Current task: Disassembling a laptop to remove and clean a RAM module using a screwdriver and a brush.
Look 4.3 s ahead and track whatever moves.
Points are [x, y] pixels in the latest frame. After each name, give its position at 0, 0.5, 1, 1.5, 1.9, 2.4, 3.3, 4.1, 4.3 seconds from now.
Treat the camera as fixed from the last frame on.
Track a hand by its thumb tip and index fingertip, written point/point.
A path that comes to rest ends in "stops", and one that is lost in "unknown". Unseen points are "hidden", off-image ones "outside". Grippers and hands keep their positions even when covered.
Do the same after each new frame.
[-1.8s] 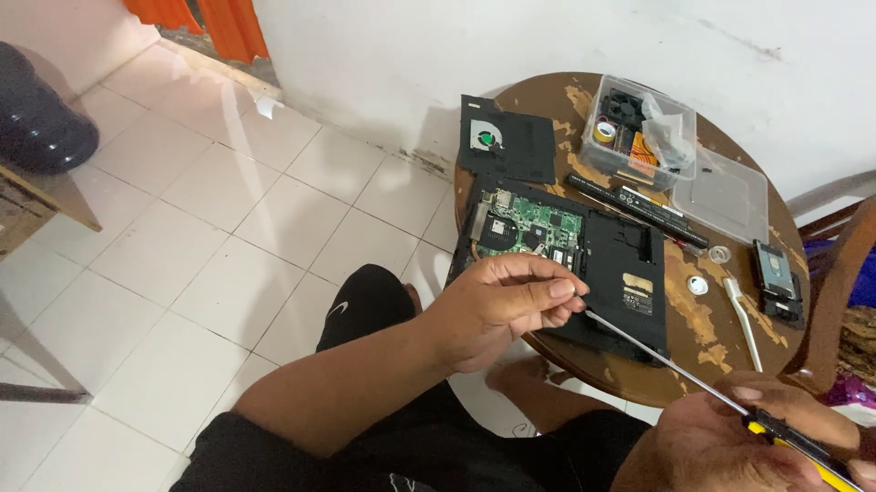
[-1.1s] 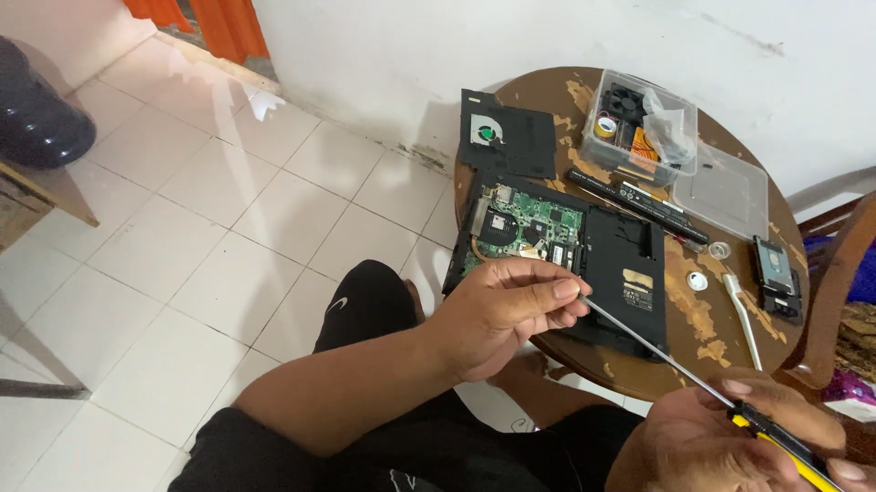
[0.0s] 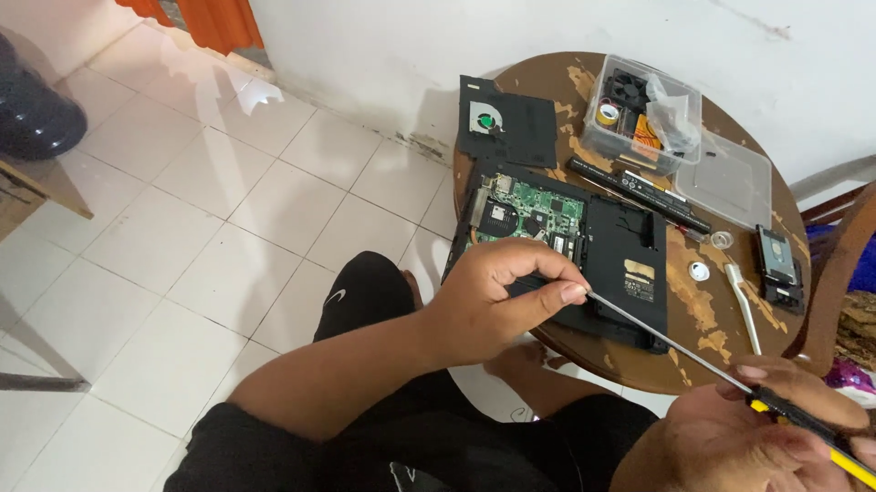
yellow and black screwdriver: [753, 395] [756, 400] [750, 394] [724, 330] [583, 281] [543, 267] [538, 255] hidden hidden
left hand: [576, 286]/[586, 288] [572, 287]/[584, 289] [571, 288]/[579, 291] [531, 231]/[534, 206] [487, 275]/[471, 184] [479, 280]/[468, 184] [477, 284]/[466, 190] [511, 271]/[511, 298] [490, 284]/[487, 300]
right hand: [805, 440]/[816, 409] [816, 442]/[782, 416] [797, 437]/[826, 419] [761, 347]/[807, 347] [588, 282]/[620, 270] [546, 266]/[570, 249] [519, 257]/[543, 245] [506, 251]/[533, 254] [526, 289]/[558, 290]

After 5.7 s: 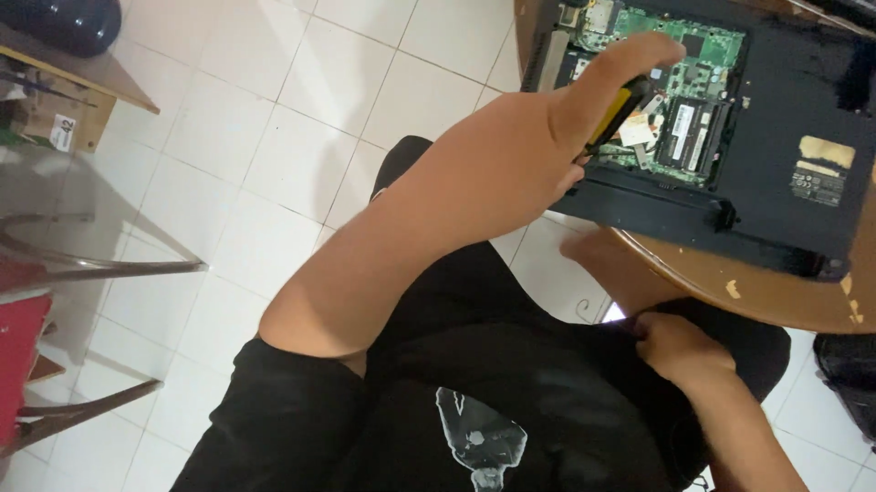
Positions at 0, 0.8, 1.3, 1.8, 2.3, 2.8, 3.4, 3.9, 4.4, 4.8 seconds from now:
yellow and black screwdriver: [612, 123] hidden hidden [641, 133] [633, 156] [624, 180] [622, 142] [700, 148] [689, 247] [665, 237]
left hand: [560, 161]/[654, 57] [627, 158]/[657, 86] [631, 123]/[682, 77] [622, 138]/[667, 106] [621, 128]/[660, 90] [632, 198]/[661, 7] [586, 157]/[579, 145] [599, 166]/[630, 37] [553, 109]/[536, 80] [552, 110]/[526, 101]
right hand: [641, 344]/[635, 345] [651, 348]/[653, 347] [642, 344]/[657, 350] [648, 349]/[656, 357] [632, 336]/[649, 348] [647, 198]/[644, 123] [618, 136]/[627, 135] [724, 137]/[704, 124] [539, 233]/[578, 234] [552, 212]/[570, 236]

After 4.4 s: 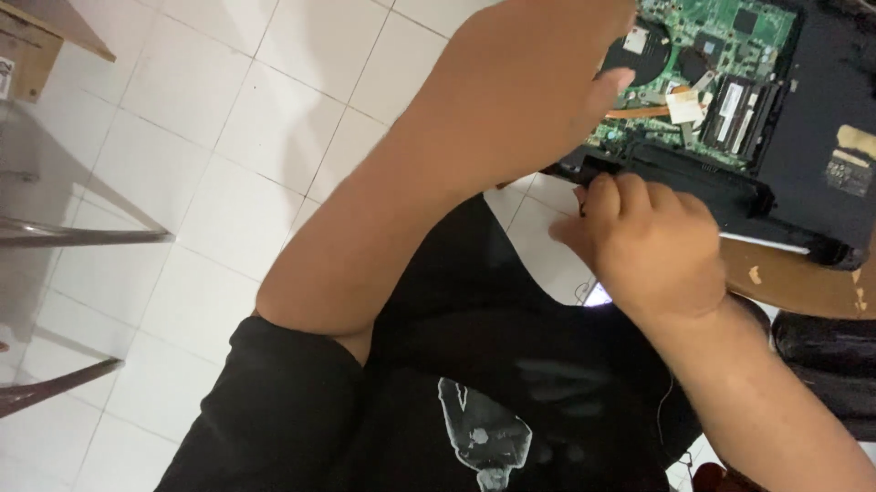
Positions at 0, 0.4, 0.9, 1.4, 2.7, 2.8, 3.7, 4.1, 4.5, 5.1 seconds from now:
yellow and black screwdriver: [725, 235] [703, 224] [717, 216] [744, 232] hidden hidden outside outside outside outside
left hand: [619, 81]/[604, 47] [622, 81]/[595, 69] [611, 105]/[591, 84] [555, 111]/[569, 109] [669, 80]/[707, 10] [669, 90]/[709, 17] [684, 119]/[712, 85] [681, 118]/[709, 85] [675, 119]/[707, 87] [672, 123]/[703, 87]
right hand: [563, 216]/[610, 218] [583, 194]/[601, 221] [589, 199]/[616, 213] [606, 202]/[632, 195] unknown

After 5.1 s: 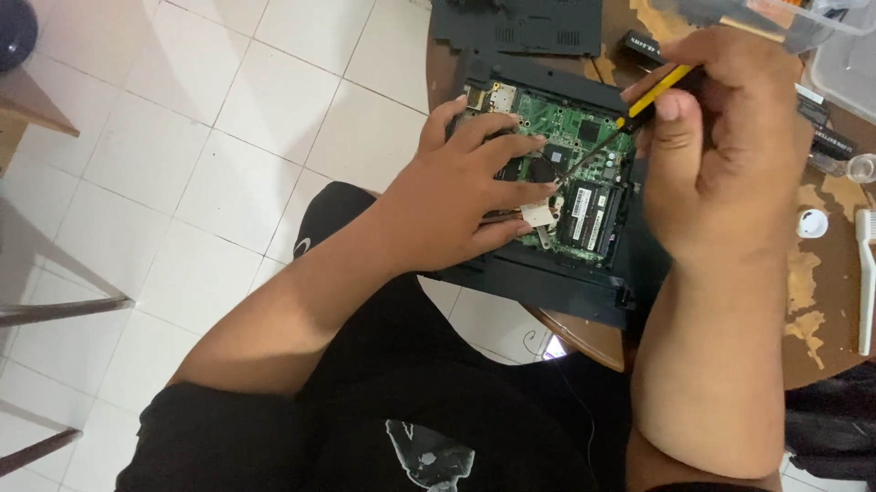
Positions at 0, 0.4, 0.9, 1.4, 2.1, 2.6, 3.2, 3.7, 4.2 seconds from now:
yellow and black screwdriver: [632, 116] [660, 105] [786, 79] [626, 152] [601, 161] [599, 156] [605, 169] [589, 195] [584, 195]
left hand: [525, 227]/[548, 195] [524, 229]/[549, 195] [524, 233]/[549, 198] [561, 281]/[572, 251] [555, 283]/[566, 250] [554, 296]/[562, 255] [560, 257]/[575, 219] [545, 226]/[562, 206] [550, 228]/[566, 196]
right hand: [676, 93]/[673, 57] [643, 87]/[703, 35] [772, 58]/outside [604, 167]/[621, 160] [597, 174]/[629, 191] [594, 169]/[634, 188] [585, 208]/[593, 173] [573, 258]/[617, 207] [574, 242]/[606, 204]

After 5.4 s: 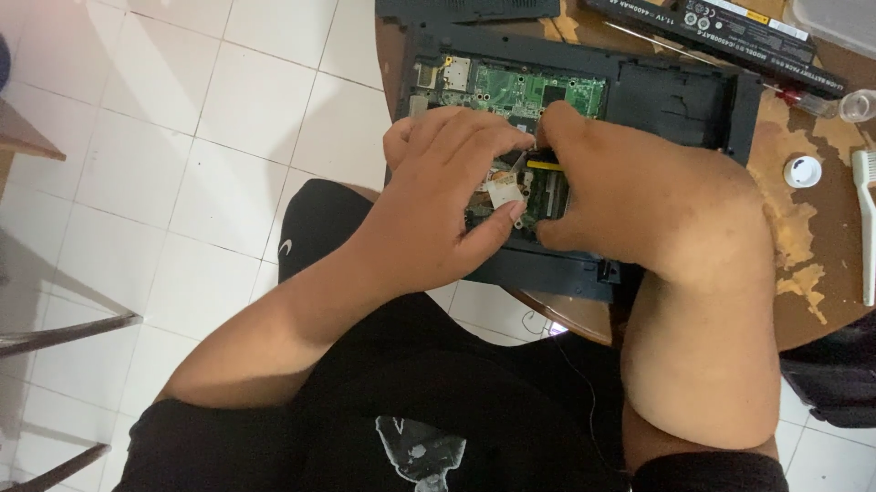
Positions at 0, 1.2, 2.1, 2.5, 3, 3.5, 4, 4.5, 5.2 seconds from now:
yellow and black screwdriver: [543, 164] [593, 133] [600, 138] [646, 102] [613, 124] [634, 108] [630, 114] [597, 118] [773, 227]
black RAM module: [547, 193] [517, 157] [512, 168] [536, 132] [520, 153] [529, 133] [528, 139] [508, 161] [500, 167]
left hand: [516, 202]/[525, 147] [492, 184]/[490, 184] [482, 169]/[483, 192] [488, 172]/[492, 192] [488, 168]/[487, 188] [493, 169]/[492, 188] [492, 165]/[491, 181] [494, 164]/[461, 196] [482, 166]/[461, 193]
right hand: [546, 224]/[566, 168] [541, 182]/[536, 102] [528, 154]/[537, 124] [559, 104]/[585, 83] [535, 132]/[550, 106] [550, 110]/[573, 90] [547, 116]/[566, 96] [537, 127]/[558, 56] [764, 235]/[796, 192]

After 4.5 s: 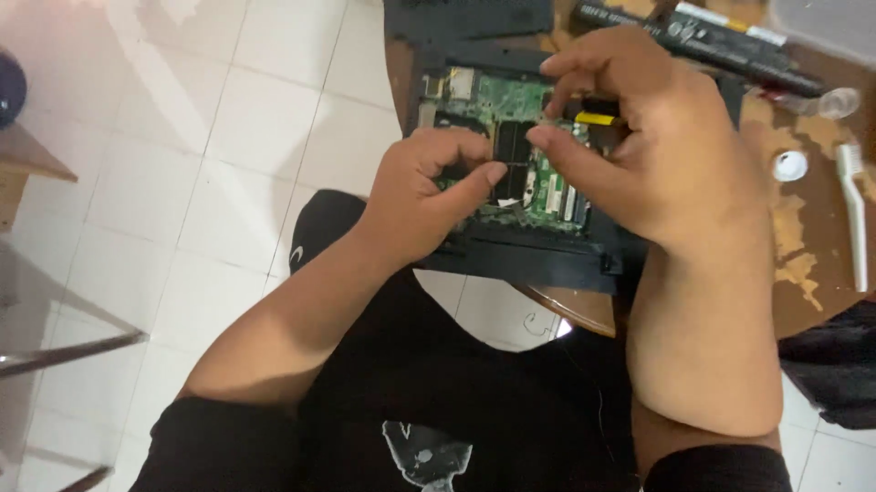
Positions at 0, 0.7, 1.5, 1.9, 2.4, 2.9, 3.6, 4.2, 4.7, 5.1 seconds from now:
yellow and black screwdriver: [591, 119] [766, 244] [678, 233] stops
black RAM module: [512, 160] [505, 167] [494, 169] [484, 171] [484, 172] [485, 174] [496, 174] stops
white toothbrush: [857, 215] [857, 215] [724, 218] [586, 212] [601, 189] [601, 182] [595, 208] [585, 177] [595, 175] [562, 195]
left hand: [500, 162]/[470, 193] [488, 166]/[470, 191] [479, 171]/[462, 198] [471, 173]/[446, 197] [471, 174]/[450, 196] [473, 173]/[445, 198] [480, 175]/[458, 199] stops
right hand: [537, 128]/[554, 65] [753, 228]/[781, 187] [763, 229]/[759, 200] [636, 212]/[618, 211] [643, 181]/[624, 182] [639, 187]/[623, 186] [635, 205]/[616, 201] [631, 176]/[614, 180] [635, 187]/[618, 178] [613, 258]/[595, 200]

